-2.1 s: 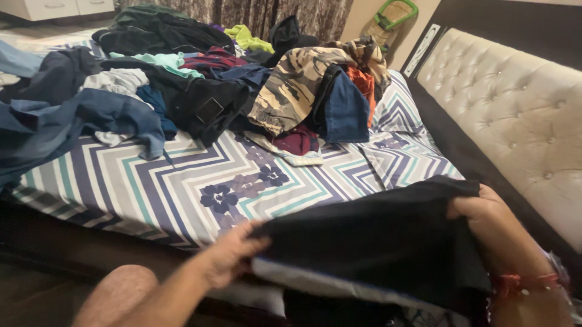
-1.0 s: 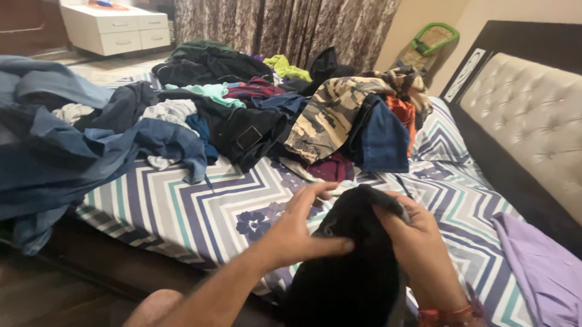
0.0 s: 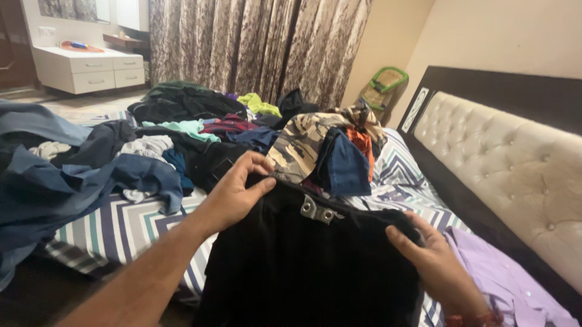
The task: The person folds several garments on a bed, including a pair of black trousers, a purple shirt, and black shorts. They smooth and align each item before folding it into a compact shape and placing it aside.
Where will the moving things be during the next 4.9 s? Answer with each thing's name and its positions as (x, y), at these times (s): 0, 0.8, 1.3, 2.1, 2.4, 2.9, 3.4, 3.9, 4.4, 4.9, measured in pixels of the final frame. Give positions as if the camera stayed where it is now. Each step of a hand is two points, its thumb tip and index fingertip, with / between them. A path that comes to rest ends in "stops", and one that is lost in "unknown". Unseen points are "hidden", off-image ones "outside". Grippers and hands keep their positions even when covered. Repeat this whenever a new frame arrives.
black shorts with grey side stripe: (314, 259) (328, 285) (328, 274) (335, 271) (326, 265) (312, 254) (301, 259) (307, 263) (311, 265) (316, 262)
left hand: (276, 183)/(271, 172) (255, 213)/(261, 205) (326, 215)/(312, 210) (345, 211)/(326, 188) (348, 218)/(330, 205) (329, 186)/(308, 164) (273, 264)/(256, 245) (272, 267)/(260, 250) (280, 282)/(259, 254) (281, 274)/(280, 266)
right hand: (396, 230)/(394, 218) (438, 242)/(428, 237) (363, 221)/(377, 221) (381, 214)/(383, 199) (395, 208)/(381, 191) (367, 182)/(387, 172) (339, 274)/(346, 282) (351, 283)/(350, 291) (343, 296)/(368, 296) (359, 297)/(366, 291)

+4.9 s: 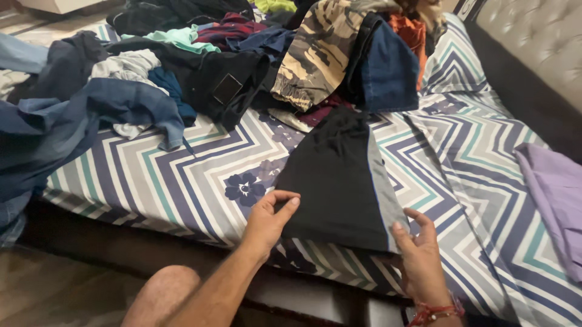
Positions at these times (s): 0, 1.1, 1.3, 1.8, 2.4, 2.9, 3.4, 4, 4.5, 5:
black shorts with grey side stripe: (341, 186) (340, 255) (333, 243) (334, 208) (333, 224) (467, 247) outside outside outside hidden
left hand: (297, 201)/(297, 192) (280, 225)/(279, 224) (289, 193)/(284, 194) (329, 236)/(330, 206) (299, 212)/(301, 187) (367, 186)/(375, 175) (458, 230)/(455, 211) outside outside (357, 169)/(350, 123)
right hand: (395, 225)/(403, 216) (423, 266)/(423, 251) (403, 235)/(401, 231) (337, 246)/(353, 211) (370, 243)/(360, 223) (546, 296)/(512, 253) outside outside outside (458, 181)/(474, 128)

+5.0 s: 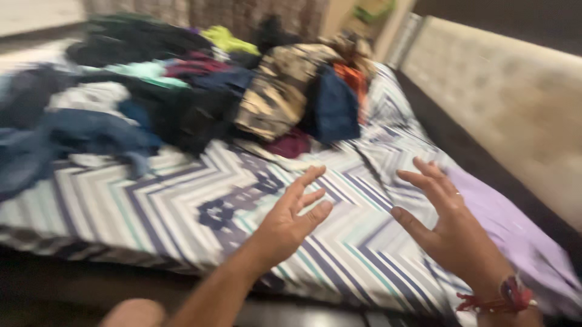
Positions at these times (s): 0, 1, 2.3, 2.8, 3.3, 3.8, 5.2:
black trousers with waist patch: (191, 120) (206, 125) (442, 72) (400, 99) (438, 77) (392, 132) (288, 189)
left hand: (324, 209)/(317, 172) (147, 167)/(126, 147) (454, 203)/(412, 75) (259, 26)/(254, 16) (373, 196)/(335, 116) (236, 68)/(226, 56) (242, 59)/(224, 52)
right hand: (396, 216)/(403, 178) (213, 144)/(218, 147) (511, 19)/outside outside outside outside (410, 103)/(406, 106)

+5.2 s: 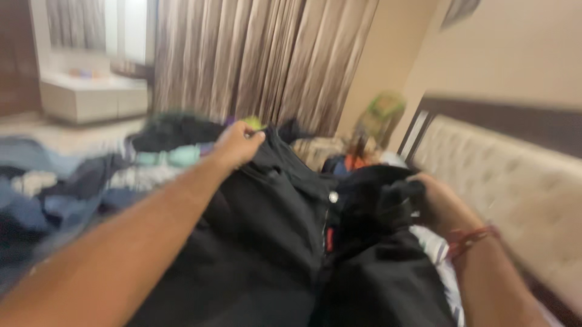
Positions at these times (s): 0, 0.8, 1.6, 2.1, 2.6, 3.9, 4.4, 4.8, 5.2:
black trousers with waist patch: (300, 254) (265, 307) (265, 308) (260, 310) (258, 315) (258, 312) stops
left hand: (264, 135)/(249, 130) (280, 294)/(286, 271) (292, 308)/(285, 283) (290, 310)/(284, 284) (287, 316)/(288, 285) (286, 316)/(287, 286) (287, 316)/(287, 285) stops
right hand: (415, 177)/(413, 179) (315, 288)/(312, 282) (312, 308)/(308, 293) (298, 307)/(301, 302) (299, 311)/(293, 303) (295, 310)/(293, 301) (300, 313)/(296, 306) (298, 309)/(296, 302) (303, 308)/(303, 298)

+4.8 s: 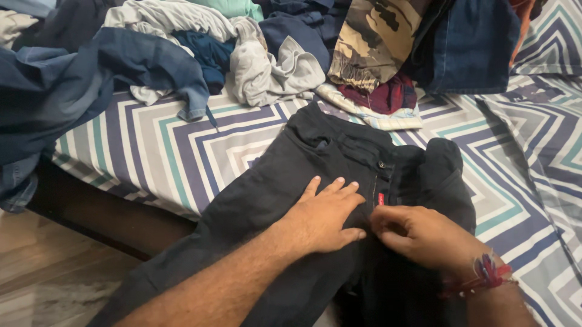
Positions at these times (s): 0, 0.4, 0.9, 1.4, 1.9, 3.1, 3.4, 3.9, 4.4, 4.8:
black trousers with waist patch: (318, 229) (319, 228) (316, 218) (317, 221) (318, 222) (321, 224) (320, 225) (319, 228) (319, 229) (331, 223)
left hand: (359, 237)/(359, 199) (363, 238)/(359, 196) (368, 238)/(357, 237) (369, 235)/(356, 234) (371, 241)/(355, 241) (359, 253)/(339, 242) (354, 248)/(347, 241) (379, 260)/(344, 255) (374, 224)/(350, 220) (392, 179)/(398, 161)
right hand: (377, 236)/(372, 225) (382, 232)/(382, 219) (378, 226)/(383, 219) (379, 221)/(387, 214) (373, 222)/(379, 217) (372, 240)/(364, 226) (366, 236)/(377, 233) (402, 196)/(407, 195) (419, 190)/(417, 165) (404, 204)/(407, 185)

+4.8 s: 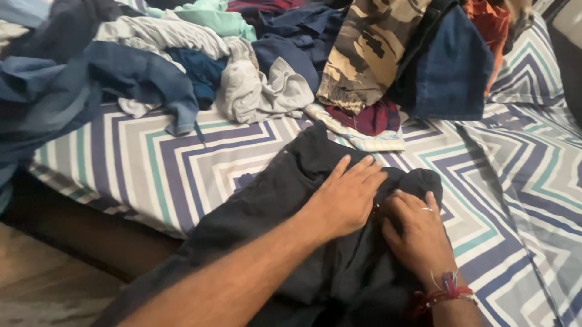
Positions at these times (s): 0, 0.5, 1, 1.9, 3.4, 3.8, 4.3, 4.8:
black trousers with waist patch: (314, 241) (309, 252) (310, 251) (303, 239) (303, 247) (304, 252) (309, 250) (310, 248)
left hand: (373, 199)/(379, 181) (374, 185)/(361, 174) (361, 212)/(361, 199) (361, 211)/(354, 206) (359, 237)/(372, 206) (366, 246)/(370, 211) (368, 236)/(370, 208) (364, 243)/(367, 208)
right hand: (384, 223)/(388, 204) (392, 210)/(397, 194) (387, 230)/(391, 213) (365, 241)/(365, 226) (383, 228)/(384, 212) (379, 230)/(378, 218) (382, 220)/(385, 216) (381, 219)/(380, 230)

